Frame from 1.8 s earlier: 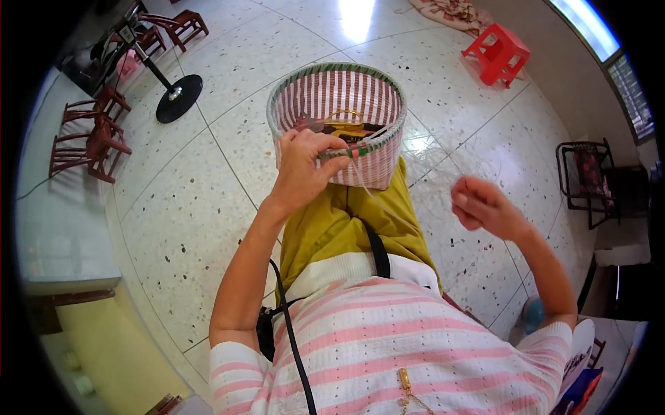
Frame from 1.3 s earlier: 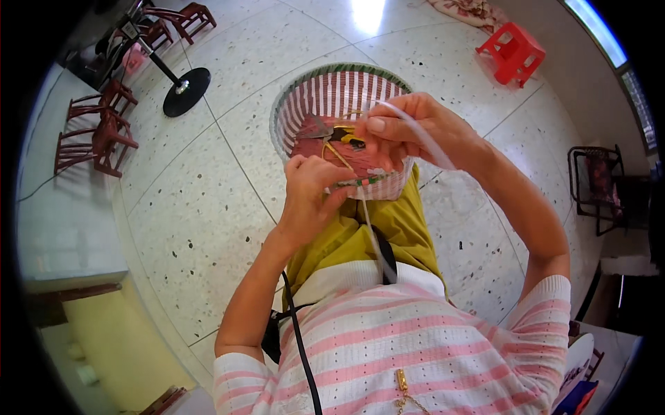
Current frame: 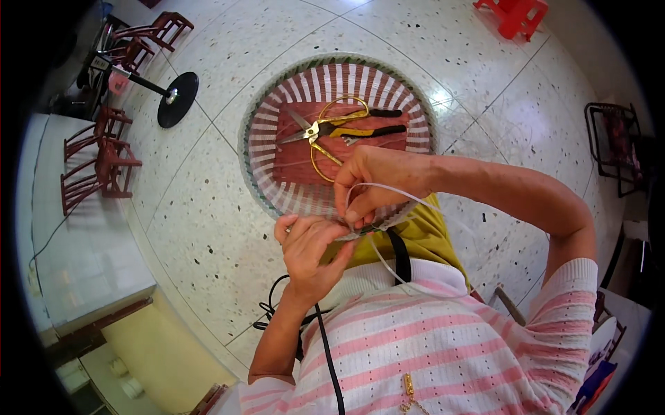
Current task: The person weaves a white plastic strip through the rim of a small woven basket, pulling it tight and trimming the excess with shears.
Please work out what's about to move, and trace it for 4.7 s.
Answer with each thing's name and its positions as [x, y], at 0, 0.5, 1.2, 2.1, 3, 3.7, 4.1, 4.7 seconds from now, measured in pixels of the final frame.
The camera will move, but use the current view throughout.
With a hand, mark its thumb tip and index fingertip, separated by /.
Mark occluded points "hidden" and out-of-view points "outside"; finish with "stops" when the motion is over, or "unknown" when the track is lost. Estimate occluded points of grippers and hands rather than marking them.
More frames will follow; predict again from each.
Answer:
pink and white woven basket: hidden [341, 147] [344, 140] [344, 126] [338, 121] [335, 122] [334, 128] [336, 130]
white plastic strip: [395, 190] [397, 202] [395, 184] [384, 136] [336, 149] [339, 107] [388, 224] [640, 255]
right hand: [349, 220]/[347, 222] [359, 232]/[349, 230] [361, 221]/[354, 219] [354, 186]/[349, 183] [380, 198]/[370, 194] [362, 182]/[359, 172] [507, 314]/[504, 308] unknown

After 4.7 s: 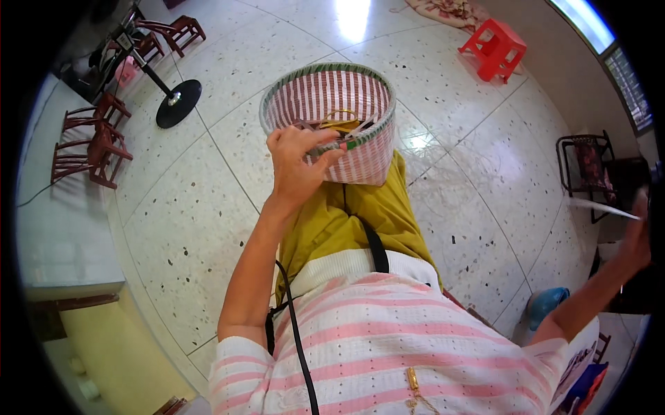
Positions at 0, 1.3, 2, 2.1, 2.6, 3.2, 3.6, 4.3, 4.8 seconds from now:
white plastic strip: [601, 207] [432, 126] [417, 129] [422, 129] [407, 104] [412, 121] [349, 171] [389, 214] [378, 172]
left hand: [341, 154]/[333, 143] [338, 161]/[328, 148] [338, 162]/[327, 152] [328, 165]/[330, 150] [336, 161]/[328, 148] [341, 158]/[326, 145] [338, 151]/[328, 140] [338, 139]/[335, 147] [366, 142]/[362, 141]

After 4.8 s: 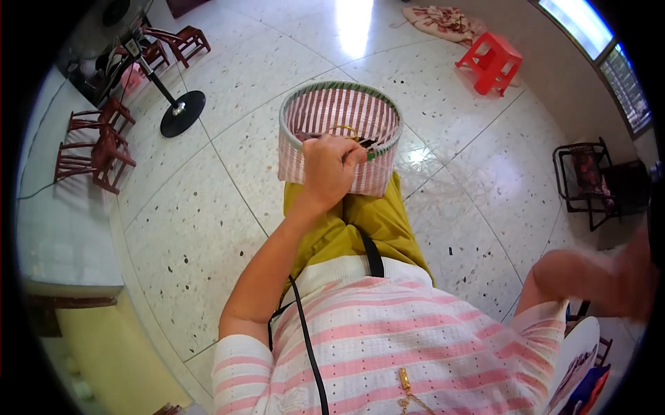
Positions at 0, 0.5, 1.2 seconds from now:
white plastic strip: [373, 180] [365, 152] [338, 99]
left hand: [362, 154]/[358, 153] [367, 176]/[354, 167] [350, 196]/[339, 185]

